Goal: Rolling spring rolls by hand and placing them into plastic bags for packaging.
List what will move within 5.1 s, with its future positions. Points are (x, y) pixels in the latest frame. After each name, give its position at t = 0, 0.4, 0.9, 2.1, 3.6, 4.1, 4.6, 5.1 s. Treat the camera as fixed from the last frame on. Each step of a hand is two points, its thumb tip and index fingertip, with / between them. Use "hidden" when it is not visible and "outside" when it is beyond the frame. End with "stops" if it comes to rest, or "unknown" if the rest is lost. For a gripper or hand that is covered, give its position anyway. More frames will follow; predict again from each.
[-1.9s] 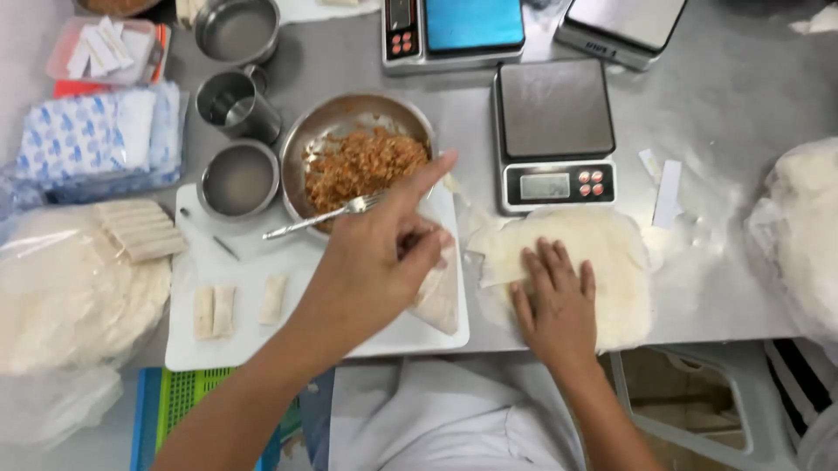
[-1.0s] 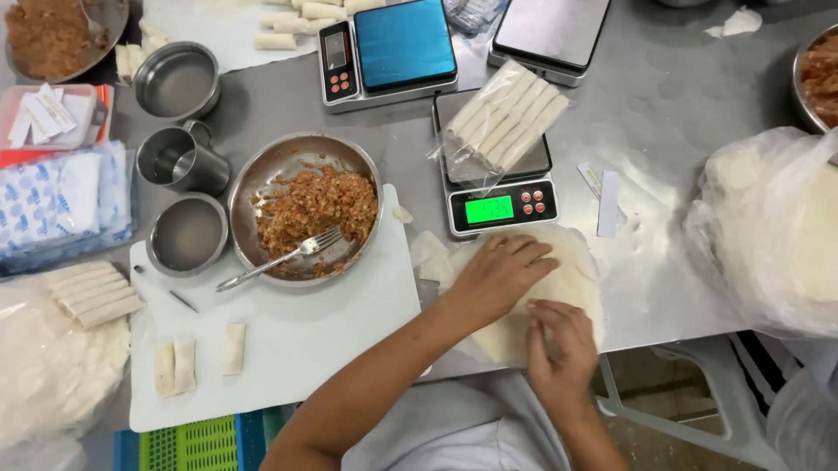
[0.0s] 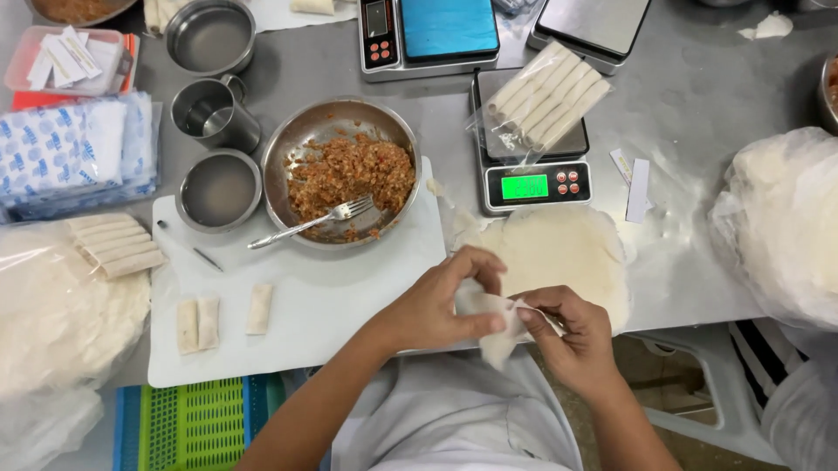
clear bag of spring rolls: (545, 99) (545, 99) (544, 100) (402, 283) hidden hidden hidden hidden
torn wrapper scrap: (498, 327) (472, 237) hidden hidden hidden hidden hidden hidden
left hand: (501, 324)/(501, 274) (464, 221)/(471, 217) (502, 127)/(505, 137) (394, 332)/(390, 282) (147, 361)/(146, 345) (176, 414)/(161, 397) (217, 422)/(233, 410) (281, 365)/(305, 361)
right hand: (524, 313)/(522, 308) (621, 263)/(644, 241) (506, 292)/(534, 246) (416, 286)/(414, 275) unknown

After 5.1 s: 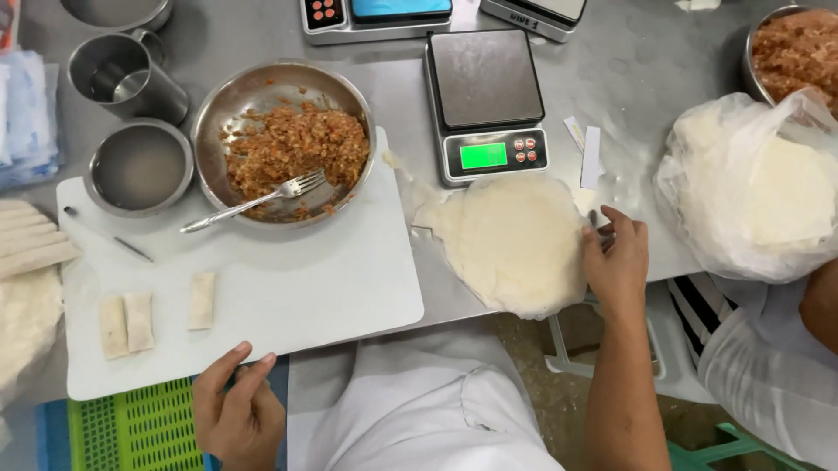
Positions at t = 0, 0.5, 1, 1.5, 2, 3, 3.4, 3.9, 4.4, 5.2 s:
metal fork: (257, 201) (257, 201) (257, 201) (269, 197) (242, 159) (265, 193) (311, 310) (300, 325) (301, 302) (255, 213)
spring roll wrapper: (516, 245) (517, 242) (393, 386) (328, 283) (320, 287) (320, 287) (320, 287) (320, 287) (320, 287) (318, 294)
left hand: (241, 365)/(268, 357) (332, 360)/(338, 332) (316, 406)/(315, 410) (250, 215)/(249, 214) (214, 168)/(219, 175) (242, 206)/(253, 204) (270, 322)/(294, 309) (258, 354)/(282, 340) (260, 327)/(279, 309) (301, 327)/(296, 326)
right hand: (588, 231)/(599, 214) (567, 254)/(573, 263) (444, 364)/(467, 359) (352, 283)/(341, 274) (314, 327)/(306, 279) (317, 326)/(307, 279) (377, 321)/(380, 277) (364, 328)/(365, 281) (364, 325)/(364, 281) (401, 316)/(386, 319)

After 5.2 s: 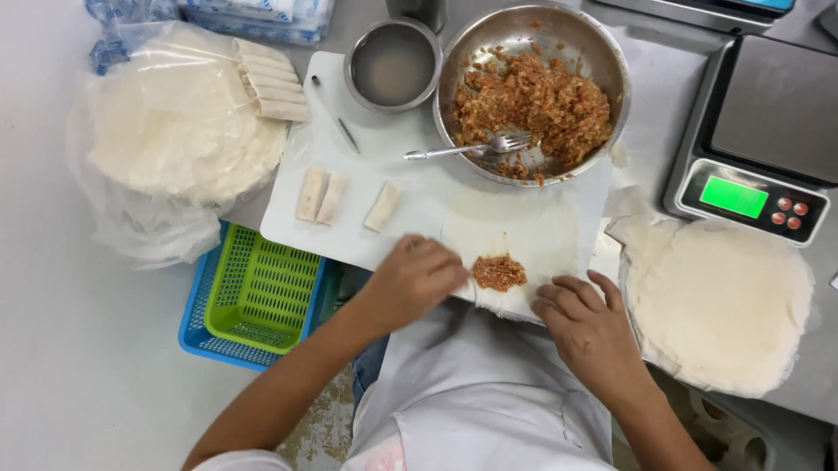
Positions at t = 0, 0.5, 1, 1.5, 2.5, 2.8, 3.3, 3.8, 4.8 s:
spring roll wrapper: (508, 255) (502, 241) (491, 237) (518, 232) (507, 227) (521, 264) (522, 260) (526, 260) (520, 254)
left hand: (468, 275)/(463, 271) (477, 251)/(482, 232) (464, 246)/(463, 235) (490, 255)/(490, 250) (453, 178)/(468, 179) (371, 113)/(391, 108) (475, 230)/(508, 212) (514, 236)/(548, 221) (515, 271)/(510, 263)
right hand: (553, 311)/(537, 305) (551, 248)/(537, 235) (513, 243)/(507, 238) (582, 271)/(576, 256) (508, 258)/(491, 241) (515, 298)/(506, 279) (511, 303)/(503, 286) (510, 301)/(499, 282) (536, 261)/(535, 259)

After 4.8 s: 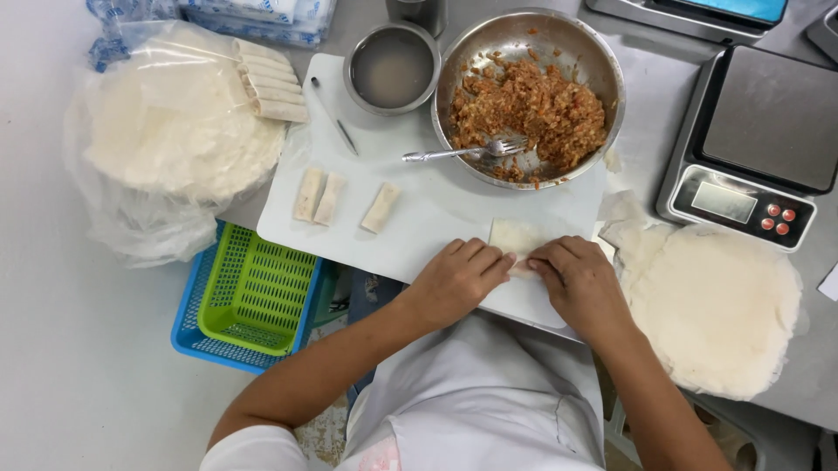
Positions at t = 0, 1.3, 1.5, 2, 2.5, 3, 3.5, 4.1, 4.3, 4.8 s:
spring roll wrapper: (516, 254) (523, 226) (527, 223) (504, 300) (511, 272) (496, 242) (349, 196) (359, 189) (355, 194) (355, 194)
spring roll wrapper: (712, 310) (712, 310) (712, 310) (712, 310) (712, 310) (712, 310) (712, 310) (722, 306) (731, 300) (630, 347)
left hand: (511, 272)/(506, 263) (509, 216)/(508, 214) (514, 230)/(513, 219) (485, 304)/(495, 284) (495, 280)/(495, 264) (487, 252)/(485, 235) (392, 205)/(369, 187) (405, 223)/(397, 205) (409, 232)/(408, 216) (583, 328)/(575, 223)
right hand: (532, 262)/(531, 260) (544, 220)/(542, 221) (544, 231)/(538, 224) (516, 317)/(517, 294) (532, 284)/(525, 274) (519, 272)/(516, 245) (550, 315)/(548, 298) (649, 294)/(658, 288) (703, 309)/(701, 309) (716, 355)/(696, 342)

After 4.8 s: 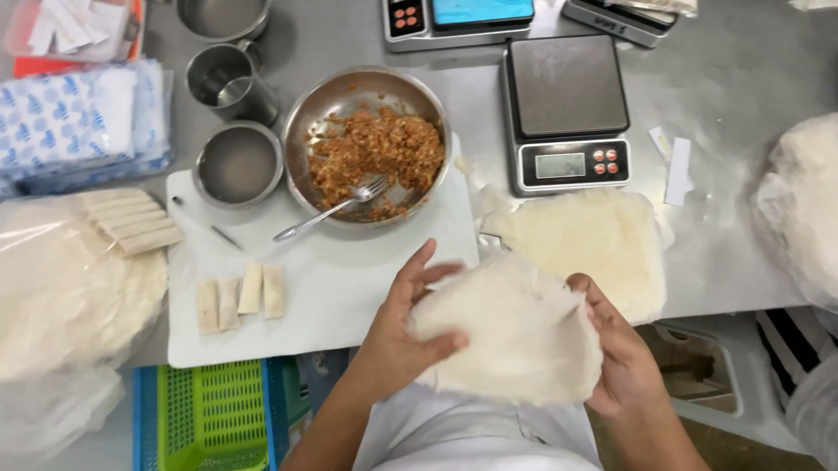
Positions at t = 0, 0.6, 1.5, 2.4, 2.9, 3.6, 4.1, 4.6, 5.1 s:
spring roll wrapper: (508, 330) (432, 288) (452, 298) (455, 319) (458, 318) (394, 312) (416, 383) (386, 313) (394, 296)
left hand: (457, 334)/(425, 243) (488, 311)/(476, 294) (446, 314)/(450, 313) (464, 297)/(451, 281) (461, 302)/(457, 293) (396, 302)/(372, 250) (380, 335)/(372, 334) (347, 255)/(346, 251) (318, 233)/(316, 228)
right hand: (582, 303)/(566, 298) (487, 313)/(488, 311) (478, 303)/(483, 300) (468, 291)/(471, 292) (485, 277)/(485, 279) (510, 340)/(528, 262) (463, 311)/(453, 309) (454, 287)/(438, 280) (419, 294)/(396, 278)

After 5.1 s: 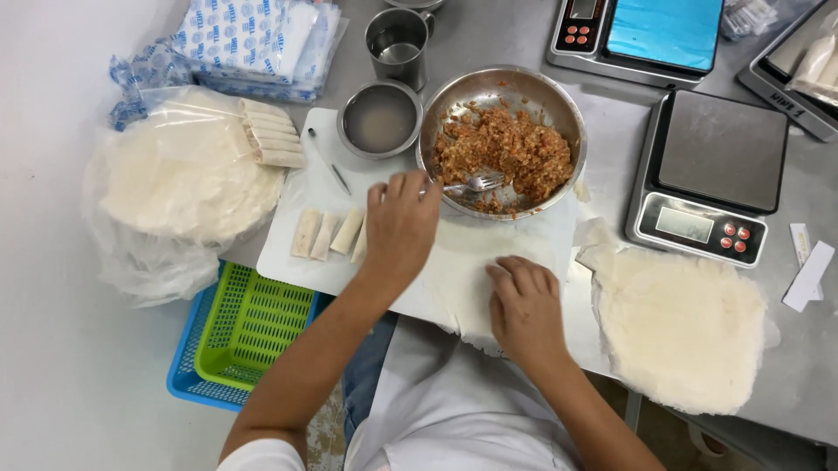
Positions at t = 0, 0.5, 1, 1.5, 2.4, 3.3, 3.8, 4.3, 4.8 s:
metal fork: (452, 188) (456, 139) (458, 141) (472, 156) (448, 293) (460, 197) (457, 277) (449, 189) (464, 190)
left hand: (436, 200)/(436, 195) (439, 141)/(442, 149) (431, 152)/(443, 150) (452, 157)/(463, 158) (407, 292)/(428, 291) (429, 198)/(448, 197) (423, 273)/(441, 277) (428, 211)/(442, 200) (457, 321)/(456, 295)
right hand: (501, 291)/(487, 268) (461, 293)/(472, 249) (461, 293)/(471, 249) (462, 293)/(471, 249) (501, 328)/(519, 292) (487, 328)/(510, 286) (487, 324)/(518, 279) (510, 327)/(515, 300) (525, 320)/(521, 320)

